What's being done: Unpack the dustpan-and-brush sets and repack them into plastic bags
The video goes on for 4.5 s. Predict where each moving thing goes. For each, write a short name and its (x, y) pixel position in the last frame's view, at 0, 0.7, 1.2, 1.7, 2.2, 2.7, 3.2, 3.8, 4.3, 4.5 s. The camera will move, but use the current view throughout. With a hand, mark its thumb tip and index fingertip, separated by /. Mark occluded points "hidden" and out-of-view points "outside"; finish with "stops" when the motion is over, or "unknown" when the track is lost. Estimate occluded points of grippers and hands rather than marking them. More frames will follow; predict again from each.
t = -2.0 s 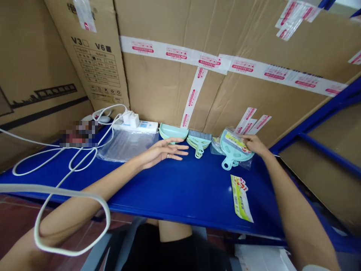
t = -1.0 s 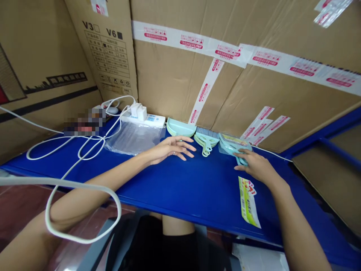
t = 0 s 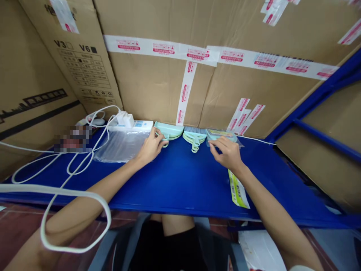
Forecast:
light blue dustpan: (169, 132) (196, 173) (180, 173) (167, 173) stops
light blue hand brush: (195, 136) (195, 136) (195, 136) (195, 136) (195, 136) (195, 136) (195, 136) (198, 128) (167, 172) (167, 169)
left hand: (166, 141)/(164, 143) (202, 213)/(200, 214) (174, 213)/(187, 212) (158, 214)/(169, 211) (160, 203)/(169, 195) (150, 144)/(145, 134) (148, 138)/(150, 134) (153, 134)/(155, 133) stops
right hand: (210, 143)/(207, 144) (230, 135)/(226, 136) (216, 146)/(212, 147) (204, 178)/(201, 162) (208, 178)/(205, 162) (205, 167)/(202, 156) (200, 148)/(199, 144) (202, 127)/(201, 130) (164, 207)/(160, 203) (162, 211)/(158, 185)

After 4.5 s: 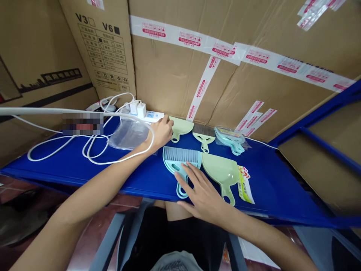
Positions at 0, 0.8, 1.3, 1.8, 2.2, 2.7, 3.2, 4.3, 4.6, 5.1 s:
green brush with grey bristles: (204, 135) (204, 135) (204, 135) (206, 138) (216, 144) (217, 170) (217, 169) (217, 167) (217, 167) (215, 164)
left hand: (169, 128)/(171, 127) (171, 130)/(173, 130) (172, 130)/(173, 130) (172, 131)/(173, 131) (172, 131)/(173, 131) (173, 133)/(174, 133) (173, 134)/(174, 133) (175, 135)/(176, 135) (180, 138)/(179, 138) (180, 142)/(181, 141)
right hand: (178, 201)/(175, 176) (182, 187)/(174, 176) (204, 153)/(202, 142) (210, 145)/(206, 137) (219, 155)/(219, 147) (215, 204)/(214, 170) (213, 190)/(214, 170) (199, 214)/(197, 182) (178, 192)/(176, 179) (208, 185)/(202, 172)

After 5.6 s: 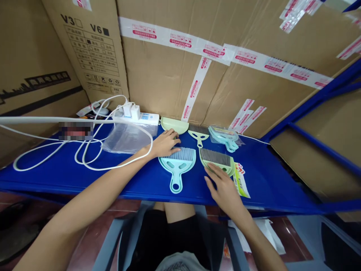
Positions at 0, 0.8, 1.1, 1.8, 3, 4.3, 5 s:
yellow-green label card: (241, 180) (241, 180) (241, 180) (241, 180) (249, 173) (232, 143) (203, 150)
yellow-green label card: hidden hidden hidden hidden hidden (219, 146) (203, 152)
left hand: (180, 150)/(180, 144) (180, 147)/(180, 143) (175, 141)/(180, 140) (178, 140)/(178, 137) (182, 150)/(184, 141) (189, 140)/(190, 139) (185, 146)/(188, 146)
right hand: (211, 176)/(204, 167) (235, 171)/(236, 159) (224, 164)/(221, 154) (196, 148)/(195, 147) (238, 160)/(244, 162) (230, 146)/(232, 130) (211, 150)/(210, 144)

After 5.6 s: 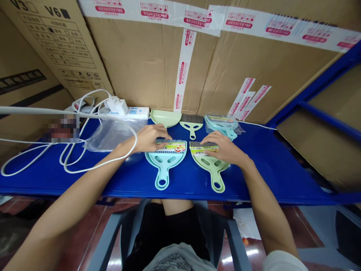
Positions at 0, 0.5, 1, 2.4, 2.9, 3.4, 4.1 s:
yellow-green label card: (244, 175) (244, 175) (244, 175) (248, 170) (240, 169) stops
left hand: (168, 143)/(171, 142) (169, 151)/(174, 144) (168, 149)/(173, 144) (168, 137)/(167, 139) stops
right hand: (204, 150)/(201, 146) (205, 152)/(202, 148) (205, 153)/(201, 150) (242, 148)/(247, 146) (231, 151)/(237, 149) unknown

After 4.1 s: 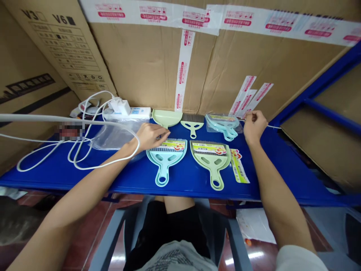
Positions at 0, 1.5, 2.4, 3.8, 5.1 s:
left hand: (169, 133)/(168, 135) (171, 137)/(170, 138) (172, 138)/(171, 140) (175, 146)/(176, 140) (174, 140)/(177, 137)
right hand: (248, 114)/(244, 115) (213, 122)/(212, 126) (213, 123)/(211, 127) (192, 151)/(186, 149) (179, 197)/(174, 203)

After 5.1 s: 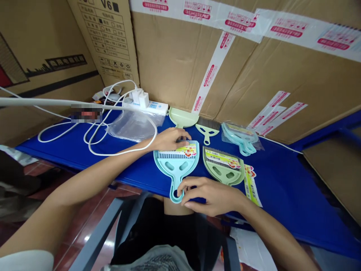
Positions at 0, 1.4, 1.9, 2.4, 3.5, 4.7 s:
light blue dustpan: (177, 161) (206, 139) (206, 129) (210, 141) (206, 141) (211, 134)
light blue hand brush: (177, 162) (204, 140) (205, 129) (207, 141) (204, 141) (209, 133)
yellow-green label card: (180, 151) (214, 132) (214, 129) (217, 147) (215, 142) (220, 135)
left hand: (189, 143)/(191, 141) (187, 123)/(184, 110) (192, 137)/(195, 124) (190, 139)/(198, 131) (186, 135)/(194, 127) (151, 120)/(145, 114)
right hand: (187, 206)/(180, 211) (221, 141)/(231, 134) (222, 139)/(229, 133) (217, 147)/(218, 129) (217, 151)/(212, 136) (219, 146)/(224, 123)

